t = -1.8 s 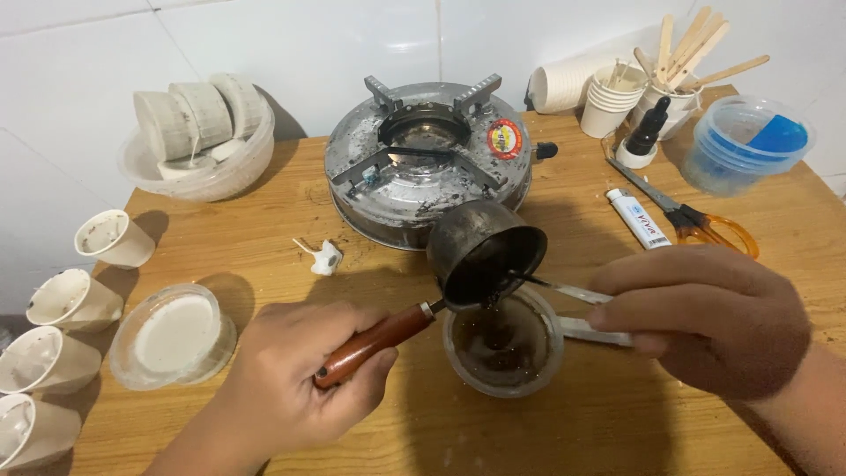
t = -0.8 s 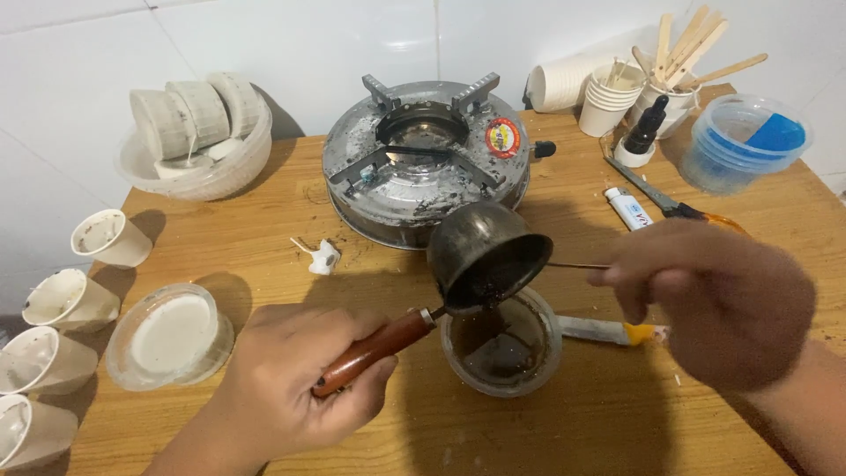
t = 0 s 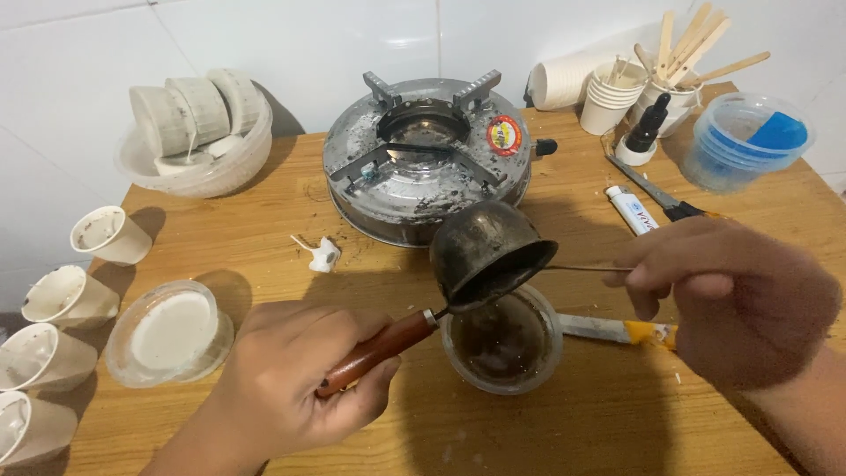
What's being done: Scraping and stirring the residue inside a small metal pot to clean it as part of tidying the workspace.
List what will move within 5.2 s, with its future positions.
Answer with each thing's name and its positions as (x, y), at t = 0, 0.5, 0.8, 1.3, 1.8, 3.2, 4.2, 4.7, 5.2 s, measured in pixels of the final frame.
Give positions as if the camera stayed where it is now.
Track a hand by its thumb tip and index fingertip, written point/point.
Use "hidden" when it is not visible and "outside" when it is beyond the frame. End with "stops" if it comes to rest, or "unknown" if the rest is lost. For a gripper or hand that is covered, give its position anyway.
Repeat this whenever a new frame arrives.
metal spoon: (576, 268) (582, 295) (564, 262) (565, 274) (566, 256) (571, 261) (568, 254) (564, 264) (565, 261)
right hand: (709, 280)/(637, 279) (711, 303)/(641, 302) (662, 295)/(594, 274) (695, 271)/(618, 274) (676, 289)/(603, 266) (707, 286)/(625, 265) (671, 266)/(598, 252) (672, 279)/(597, 268) (676, 275)/(601, 263)

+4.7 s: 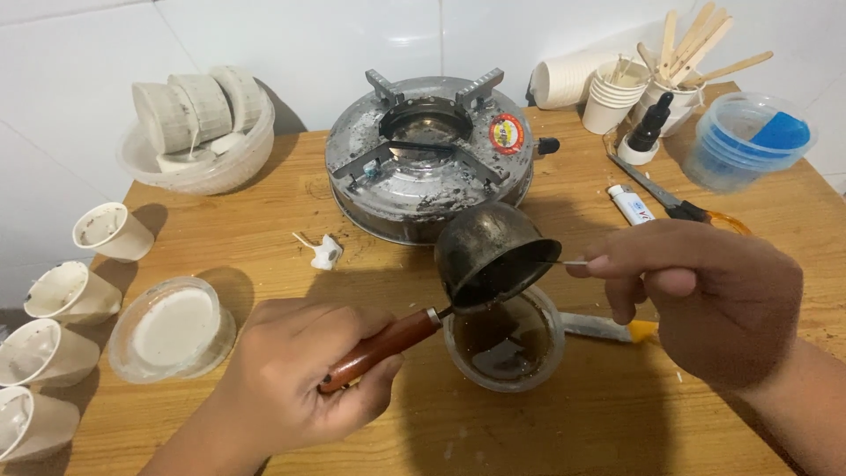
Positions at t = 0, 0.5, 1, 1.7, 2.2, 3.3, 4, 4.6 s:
small metal pot with wooden handle: (492, 259) (492, 259) (493, 259) (492, 260) (492, 259) (491, 260) (489, 259) (501, 276)
metal spoon: (567, 262) (568, 259) (576, 254) (577, 260) (578, 270) (567, 278) (576, 275) (589, 280)
left hand: (390, 352)/(393, 337) (388, 355)/(390, 338) (393, 354)/(385, 339) (391, 354)/(390, 339) (388, 353)/(390, 338) (389, 354)/(391, 335) (389, 352)/(389, 339) (396, 360)/(410, 338)
right hand: (676, 277)/(600, 266) (680, 273)/(604, 261) (714, 260)/(633, 257) (723, 250)/(639, 260) (726, 257)/(641, 269) (713, 281)/(624, 283) (733, 282)/(640, 284) (760, 249)/(666, 275)

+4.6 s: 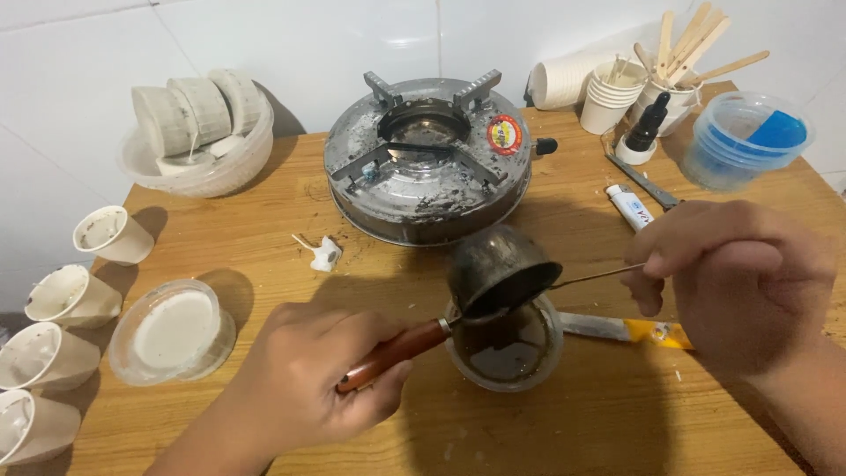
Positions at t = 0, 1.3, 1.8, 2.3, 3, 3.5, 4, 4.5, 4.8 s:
small metal pot with wooden handle: (498, 276) (496, 279) (494, 279) (489, 268) (492, 271) (468, 235) (471, 238) (490, 264) (493, 270)
metal spoon: (586, 279) (581, 284) (568, 298) (565, 276) (574, 296) (587, 263) (593, 304) (556, 277) (569, 290)
left hand: (395, 360)/(408, 339) (394, 354)/(392, 338) (393, 351)/(389, 341) (390, 353)/(386, 345) (387, 351)/(381, 349) (367, 308)/(376, 332) (369, 310)/(377, 335) (390, 339)/(382, 354) (392, 337)/(382, 355)
right hand: (754, 247)/(662, 273) (723, 276)/(639, 286) (695, 309)/(616, 306) (656, 326)/(592, 295) (710, 330)/(620, 316) (754, 291)/(676, 277) (762, 295)/(680, 308) (658, 340)/(589, 296) (674, 364)/(611, 323)

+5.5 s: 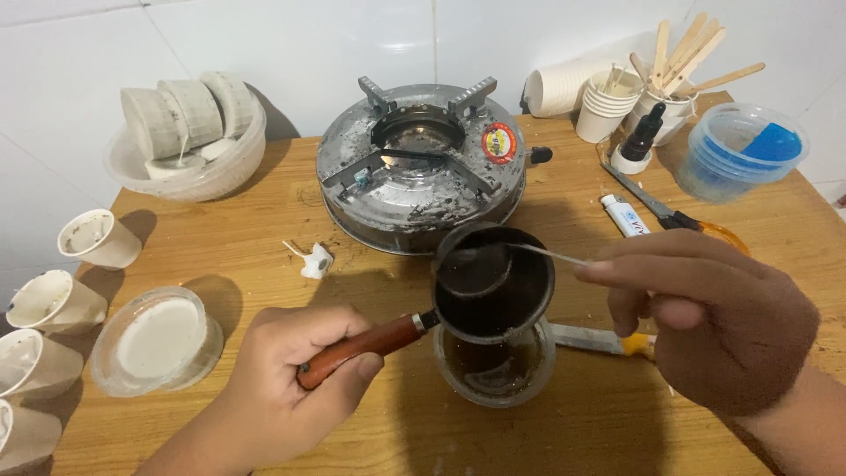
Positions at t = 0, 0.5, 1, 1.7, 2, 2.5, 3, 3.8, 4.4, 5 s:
small metal pot with wooden handle: (489, 286) (489, 287) (493, 281) (492, 268) (492, 276) (465, 253) (461, 254) (483, 283) (485, 284) (481, 278)
metal spoon: (545, 253) (558, 288) (571, 309) (580, 284) (573, 285) (558, 285) (552, 286) (541, 257) (551, 280) (567, 276)
left hand: (376, 355)/(368, 371) (382, 364)/(367, 375) (386, 376)/(385, 361) (387, 365)/(364, 366) (387, 365)/(352, 377) (369, 341)/(347, 368) (371, 341)/(350, 358) (382, 352)/(364, 370) stops
right hand: (676, 303)/(597, 264) (685, 355)/(611, 320) (703, 350)/(624, 347) (726, 306)/(640, 304) (698, 303)/(618, 302) (633, 217)/(606, 261) (596, 219)/(583, 262) (656, 279)/(589, 264) (655, 316)/(591, 298) (672, 336)/(605, 303)

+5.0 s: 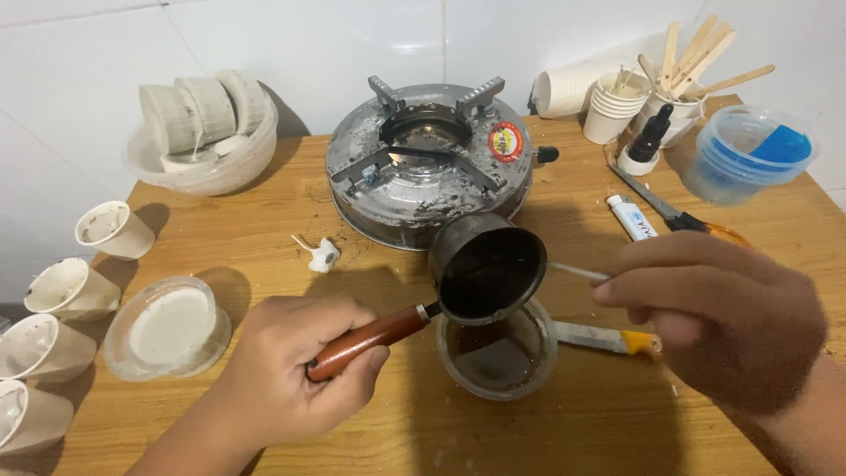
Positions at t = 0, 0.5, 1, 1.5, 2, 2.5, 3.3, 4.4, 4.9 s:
small metal pot with wooden handle: (484, 271) (480, 267) (478, 267) (483, 272) (487, 275) (484, 273) (493, 289) (485, 270) (482, 268)
metal spoon: (568, 270) (561, 290) (556, 274) (561, 278) (551, 263) (537, 283) (580, 306) (563, 274) (561, 265)
left hand: (380, 346)/(364, 359) (379, 345)/(361, 353) (376, 341)/(359, 354) (378, 344)/(358, 356) (380, 353)/(364, 357) (376, 348)/(362, 351) (381, 366)/(351, 368) (379, 349)/(332, 370) (383, 346)/(347, 358)
right hand: (670, 328)/(606, 298) (681, 305)/(617, 307) (648, 317)/(585, 291) (653, 317)/(593, 300) (672, 313)/(601, 277) (639, 329)/(567, 300) (712, 313)/(643, 315) (666, 321)/(587, 287) (657, 286)/(591, 272)

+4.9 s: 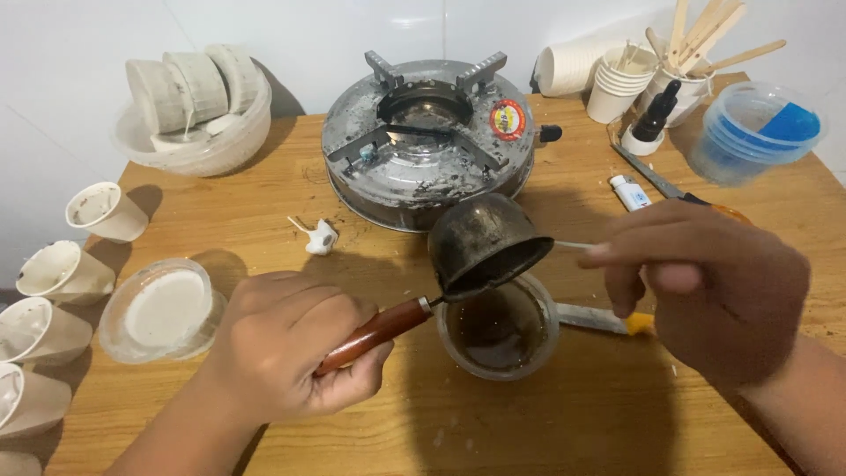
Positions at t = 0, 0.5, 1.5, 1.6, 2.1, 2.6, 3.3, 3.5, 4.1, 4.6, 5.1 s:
metal spoon: (566, 245) (532, 310) (559, 259) (560, 271) (575, 252) (566, 249) (562, 257) (565, 277) (562, 264) (571, 269) (567, 255)
left hand: (382, 329)/(346, 341) (378, 324)/(329, 347) (382, 324)/(352, 333) (378, 324)/(331, 348) (382, 333)/(346, 340) (374, 325)/(333, 348) (378, 326)/(337, 347) (380, 327)/(350, 339) (380, 332)/(344, 343) (379, 335)/(342, 346) (377, 332)/(329, 356)
right hand: (667, 265)/(597, 252) (616, 383)/(574, 359) (656, 276)/(595, 270) (691, 256)/(621, 271) (714, 270)/(627, 266) (673, 294)/(603, 277) (648, 301)/(587, 280) (701, 284)/(626, 286) (668, 287)/(605, 283) (709, 255)/(629, 273) (689, 276)/(606, 269)

